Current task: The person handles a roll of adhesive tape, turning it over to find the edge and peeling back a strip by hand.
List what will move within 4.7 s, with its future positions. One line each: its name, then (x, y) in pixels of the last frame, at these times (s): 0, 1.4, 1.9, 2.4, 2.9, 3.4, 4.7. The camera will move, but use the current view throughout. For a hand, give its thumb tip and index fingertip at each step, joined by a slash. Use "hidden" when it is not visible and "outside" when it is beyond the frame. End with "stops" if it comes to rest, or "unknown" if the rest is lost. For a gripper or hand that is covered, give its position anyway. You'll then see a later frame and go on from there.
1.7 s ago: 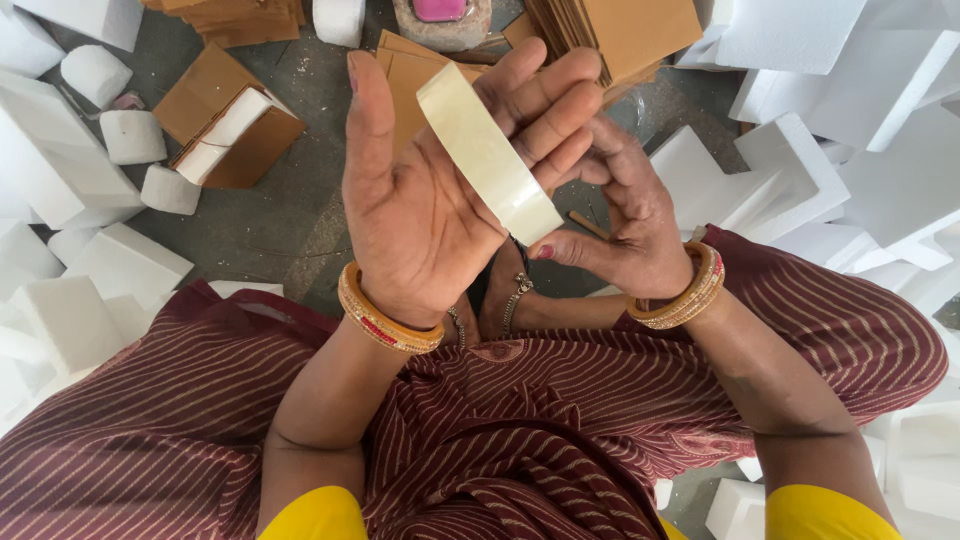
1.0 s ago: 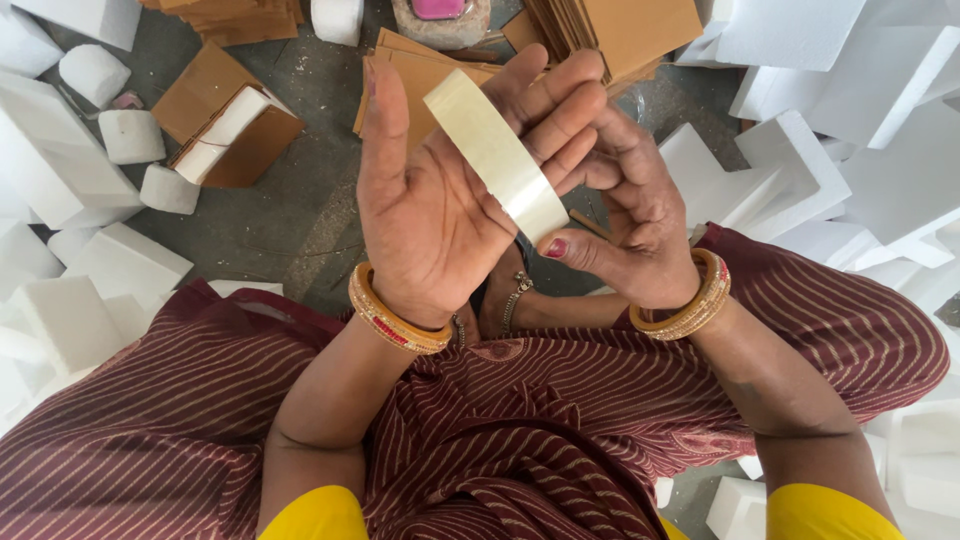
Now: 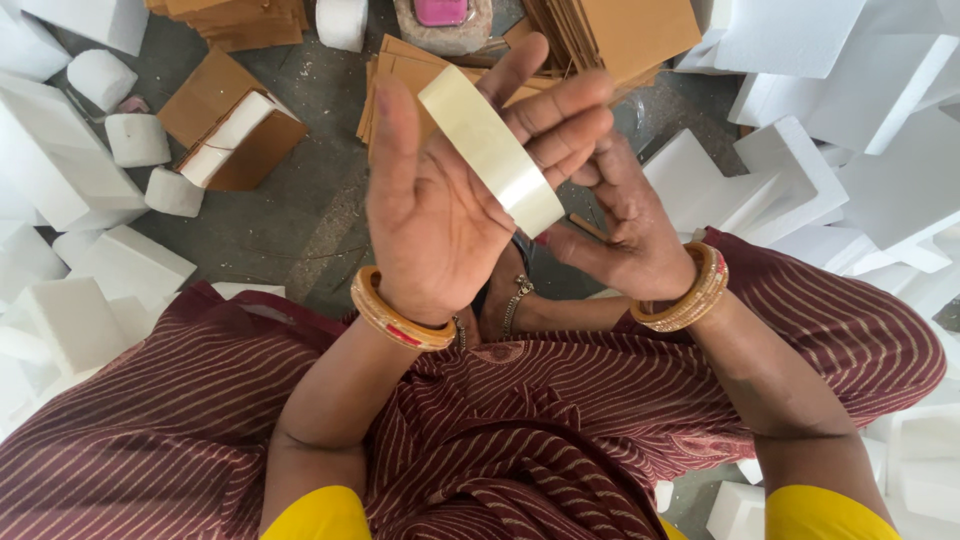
yellowish tape roll: (489, 153) (509, 127) (509, 118) (495, 108) (492, 104) (491, 111) (490, 89)
left hand: (382, 102)/(534, 71) (541, 198)/(534, 173) (539, 179)/(538, 149) (539, 196)/(544, 171) (538, 192)/(544, 171) (535, 192)/(541, 160) (534, 179)/(534, 146)
right hand: (545, 243)/(576, 103) (572, 134)/(532, 124) (569, 144)/(527, 127) (556, 164)/(503, 103) (549, 156)/(496, 95) (557, 156)/(505, 112) (530, 168)/(495, 138)

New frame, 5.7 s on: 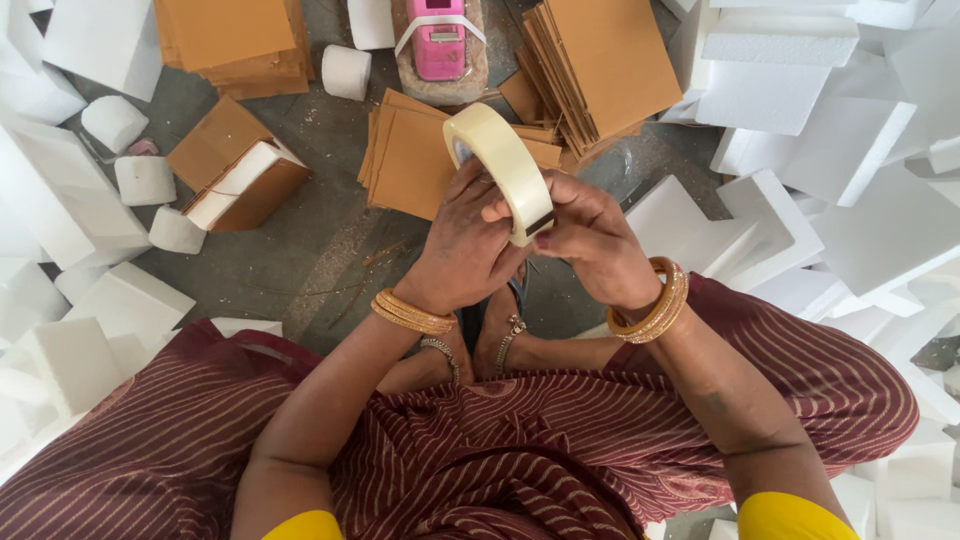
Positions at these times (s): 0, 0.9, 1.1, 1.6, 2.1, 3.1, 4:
right hand: (543, 242)/(508, 205) (554, 222)/(507, 201) (558, 232)/(506, 203) (551, 226)/(504, 192) (561, 207)/(504, 197) (541, 222)/(504, 199) (550, 236)/(504, 202)

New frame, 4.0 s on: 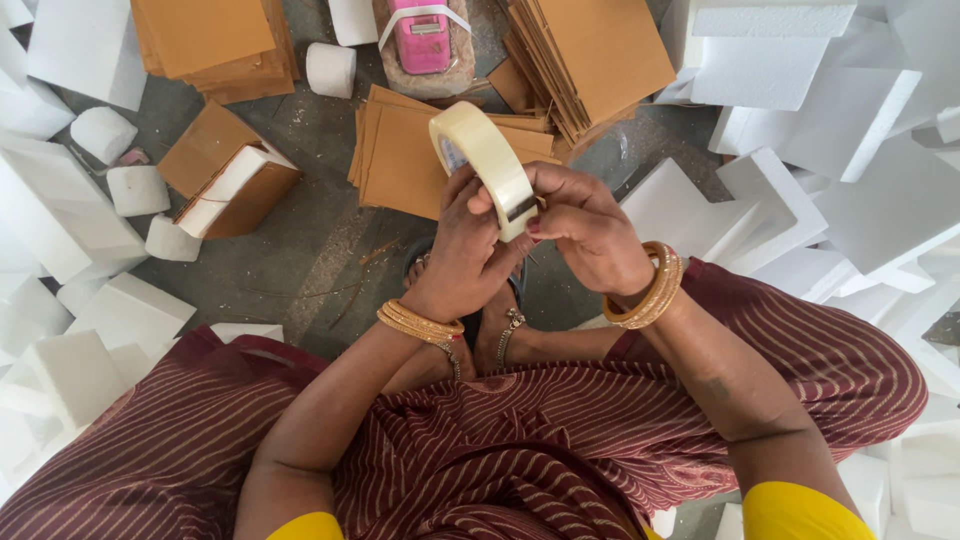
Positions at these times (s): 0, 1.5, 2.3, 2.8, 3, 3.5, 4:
yellowish tape roll: (483, 170) (481, 167) (466, 174) (451, 173) (456, 178) (457, 190) (467, 196)
left hand: (534, 237)/(534, 210) (529, 233)/(529, 209) (518, 235)/(529, 208) (523, 225)/(522, 195) (515, 227)/(522, 199) (521, 217)/(543, 177) (500, 211)/(508, 180)
right hand: (540, 227)/(491, 196) (539, 228)/(489, 191) (524, 256)/(495, 182) (511, 255)/(506, 172) (515, 251)/(499, 183) (526, 262)/(508, 227) (532, 263)/(505, 232)

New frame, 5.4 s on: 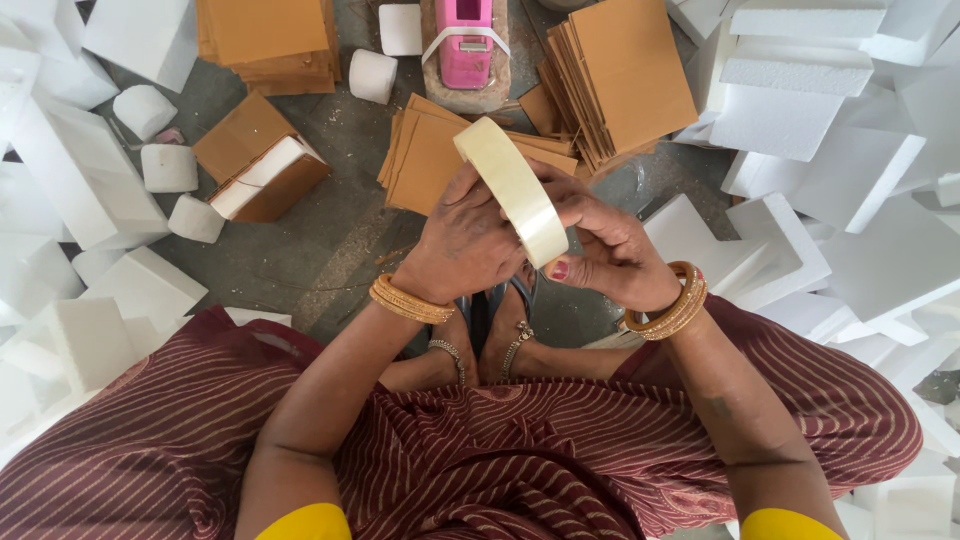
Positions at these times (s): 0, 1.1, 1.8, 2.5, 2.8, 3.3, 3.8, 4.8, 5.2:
yellowish tape roll: (510, 192) (533, 174) (624, 82) stops
clear tape roll with red-printed core: hidden hidden outside outside outside (403, 16) (462, 30) (508, 84) (531, 63)
left hand: (531, 231)/(565, 200) (549, 244)/(552, 211) (450, 144)/(448, 125) (436, 143)/(441, 130) (438, 131)/(437, 96) (514, 176)/(507, 132) (522, 199)/(523, 154) (547, 218)/(536, 189) (545, 216)/(545, 191)
right hand: (549, 271)/(535, 239) (574, 234)/(544, 184) (605, 109)/(616, 74) outside outside (543, 194)/(564, 157) (544, 205)/(568, 173) (576, 182)/(555, 151) (599, 179)/(562, 146)

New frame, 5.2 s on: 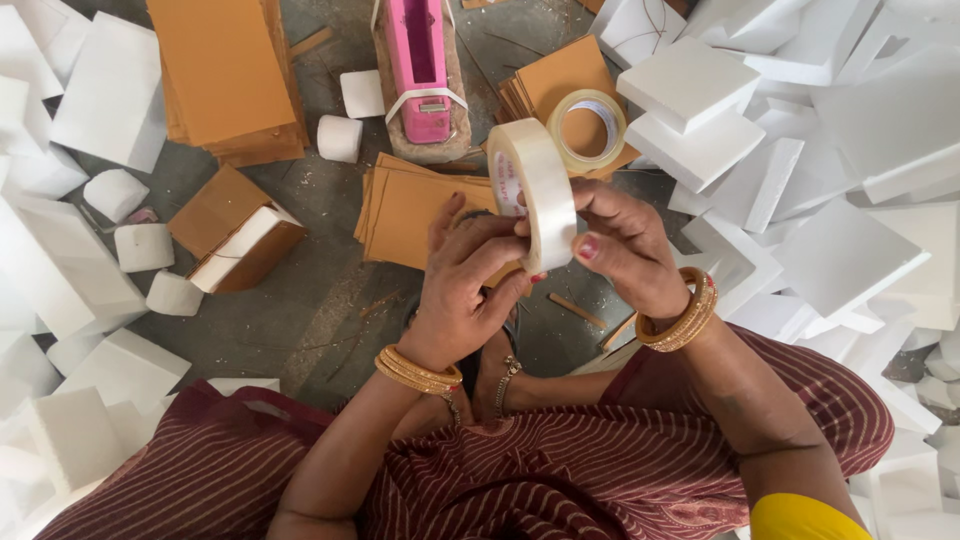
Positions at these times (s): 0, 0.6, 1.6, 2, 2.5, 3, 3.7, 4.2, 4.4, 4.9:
clear tape roll with red-printed core: (533, 195) (499, 193) (494, 198) (485, 197) (482, 199) (488, 200) (484, 199) stops
left hand: (533, 273)/(530, 251) (528, 268)/(523, 246) (520, 260)/(520, 246) (520, 259)/(519, 240) (521, 260)/(518, 240) (521, 259)/(519, 236) (529, 269)/(523, 240) (524, 265)/(520, 239) stops
right hand: (582, 242)/(543, 213) (547, 276)/(529, 240) (543, 282)/(526, 238) (532, 281)/(516, 235) (532, 281)/(517, 239) (538, 278)/(514, 239) (525, 280)/(510, 240) (525, 280)/(509, 241) (526, 282)/(507, 239) (532, 269)/(507, 232)

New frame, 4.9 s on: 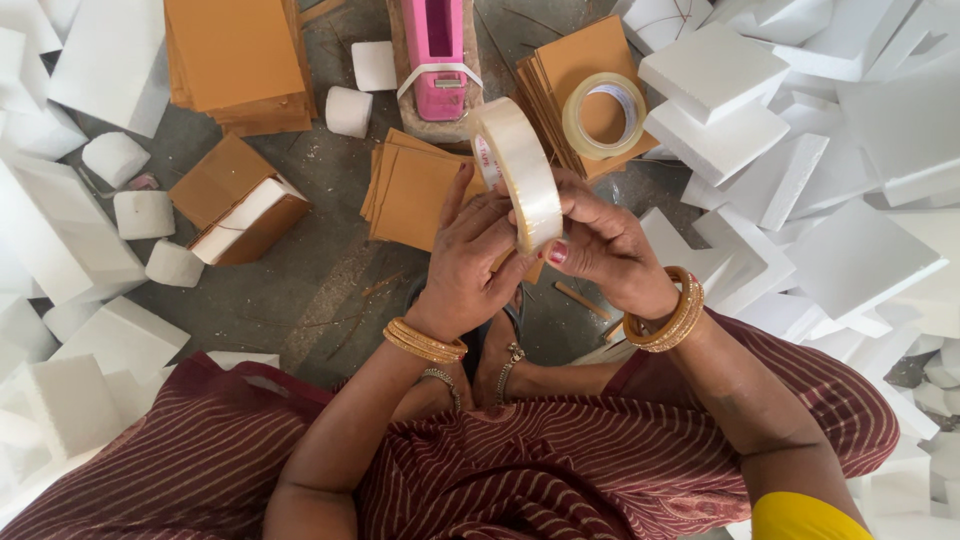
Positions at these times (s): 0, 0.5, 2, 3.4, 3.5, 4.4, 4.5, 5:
left hand: (534, 248)/(534, 220) (530, 249)/(533, 223) (532, 246)/(527, 225) (520, 240)/(514, 224) stops
right hand: (551, 254)/(527, 215) (561, 246)/(526, 218) (566, 238)/(518, 193) (549, 245)/(518, 206) (546, 244)/(518, 206) (546, 239)/(516, 198) (546, 230)/(513, 194) (549, 238)/(515, 207)

